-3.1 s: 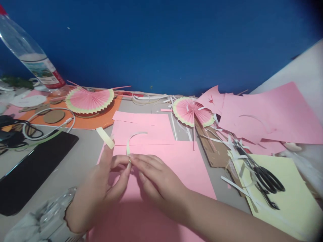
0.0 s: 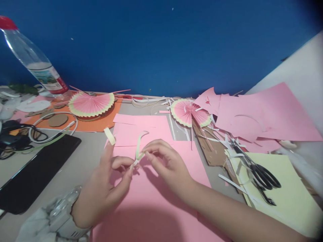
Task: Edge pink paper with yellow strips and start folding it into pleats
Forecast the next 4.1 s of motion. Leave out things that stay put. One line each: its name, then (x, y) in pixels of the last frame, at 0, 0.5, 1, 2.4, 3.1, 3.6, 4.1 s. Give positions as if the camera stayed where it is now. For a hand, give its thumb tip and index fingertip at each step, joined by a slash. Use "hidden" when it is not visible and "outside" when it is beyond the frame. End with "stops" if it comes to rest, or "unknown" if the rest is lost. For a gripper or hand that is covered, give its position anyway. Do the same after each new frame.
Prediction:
yellow paper strip: (138, 145) (203, 117) (261, 120) (199, 202) (189, 186) (185, 180) (188, 170)
yellow paper strip: (110, 136) (123, 90) (148, 3) (141, 129) (100, 139) (134, 157) (143, 169)
white tape backing strip: (136, 162) (149, 127) (167, 80) hidden hidden hidden hidden
right hand: (148, 155)/(142, 156) (239, 111)/(235, 110) (283, 123)/(272, 122) (213, 199)/(196, 188) unknown

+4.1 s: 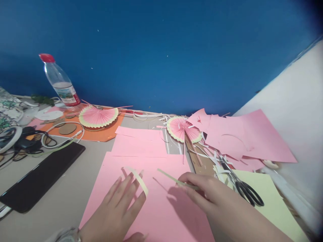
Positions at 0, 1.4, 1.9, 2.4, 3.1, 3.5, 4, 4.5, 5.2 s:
yellow paper strip: (176, 180) (169, 154) (156, 180) (139, 191) (130, 208) (133, 197) (163, 150) (160, 179) (168, 164)
yellow paper strip: (138, 178) (157, 205) (165, 215) (168, 219) (165, 226) (170, 220) (134, 175) (135, 183) (131, 196)
left hand: (140, 223)/(146, 194) (141, 238)/(150, 202) (140, 241)/(153, 226) (154, 237)/(173, 239) (157, 238)/(176, 229) (154, 238)/(175, 228) (133, 216)/(148, 199) (133, 235)/(150, 203) outside/(148, 206)
right hand: (182, 183)/(181, 191) (173, 170)/(166, 163) (164, 182)/(161, 184) (155, 189)/(149, 197) (148, 204)/(141, 210) (151, 204)/(138, 204) (169, 158)/(168, 165) (165, 178)/(167, 188) (175, 164)/(184, 179)

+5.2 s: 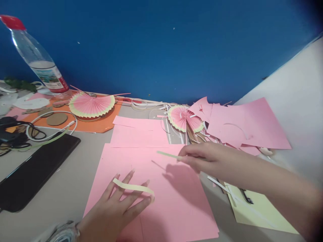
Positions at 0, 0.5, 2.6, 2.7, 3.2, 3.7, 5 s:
yellow paper strip: (174, 156) (170, 201) (171, 184) (153, 178) (148, 171) stops
yellow paper strip: (134, 188) (97, 143) (140, 215) (135, 200) (114, 177) (115, 175) (124, 203)
left hand: (136, 230)/(153, 196) (138, 202)/(143, 181) (146, 231)/(162, 216) (139, 222)/(156, 208) (124, 209)/(135, 182) (128, 208)/(136, 176) (134, 215)/(145, 194)
right hand: (183, 156)/(191, 170) (185, 200)/(177, 208) (167, 176)/(177, 185) (157, 172)/(163, 179) (145, 169)/(150, 174) (149, 169)/(151, 174) (147, 172)/(151, 174)

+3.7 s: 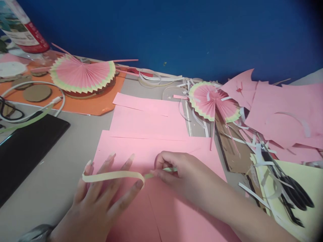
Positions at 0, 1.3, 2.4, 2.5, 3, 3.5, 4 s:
yellow paper strip: (114, 175) (127, 209) (126, 218) (126, 217) (126, 216) (125, 212) (128, 198)
left hand: (131, 217)/(144, 183) (139, 224)/(154, 202) (138, 224)/(150, 204) (137, 224)/(150, 204) (124, 215)/(149, 203) (132, 217)/(153, 201) (132, 214)/(154, 199)

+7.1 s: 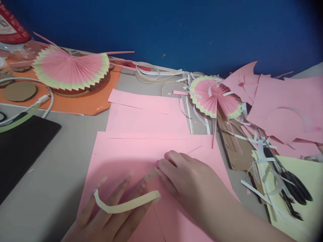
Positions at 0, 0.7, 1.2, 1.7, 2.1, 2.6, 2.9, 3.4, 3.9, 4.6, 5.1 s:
yellow paper strip: (153, 175) (163, 175) (169, 174) (173, 182) (171, 181) (170, 180) (169, 180) (169, 181) (168, 181) (171, 180) (174, 179)
yellow paper strip: (125, 206) (134, 177) (132, 180) (153, 188) (145, 197) (141, 208) (141, 205) (140, 201) (141, 201) (140, 198) (138, 197)
left hand: (127, 220)/(150, 197) outside/(159, 196) (142, 240)/(160, 199) outside/(173, 211) (142, 227)/(165, 203) (140, 218)/(162, 199) unknown
right hand: (171, 176)/(168, 179) (179, 175)/(183, 189) (182, 166)/(188, 178) (181, 178)/(187, 190) (181, 176)/(187, 186) (180, 173)/(194, 187) (180, 174)/(191, 187) (182, 175)/(191, 188) (182, 175)/(190, 185) (185, 173)/(195, 181) (193, 170)/(199, 181)

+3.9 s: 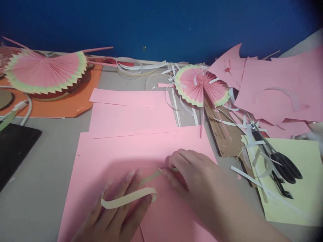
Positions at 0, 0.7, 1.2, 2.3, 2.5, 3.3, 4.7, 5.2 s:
yellow paper strip: (155, 175) (158, 174) (161, 172) (161, 172) (162, 171) (156, 171) (161, 165) (162, 164)
yellow paper strip: (129, 198) (128, 195) (126, 194) (127, 190) (128, 188) (140, 184) (137, 190) (136, 189)
left hand: (134, 220)/(149, 194) (134, 216)/(148, 194) (133, 217)/(148, 194) (136, 223)/(149, 197) (134, 218)/(151, 199) (136, 226)/(151, 201) (135, 220)/(154, 200) (131, 220)/(151, 203)
right hand: (169, 168)/(177, 177) (172, 165)/(181, 172) (180, 162)/(185, 172) (179, 160)/(179, 167) (176, 160)/(184, 166) (169, 163)/(170, 169) (173, 152)/(181, 159) (174, 151)/(180, 158)

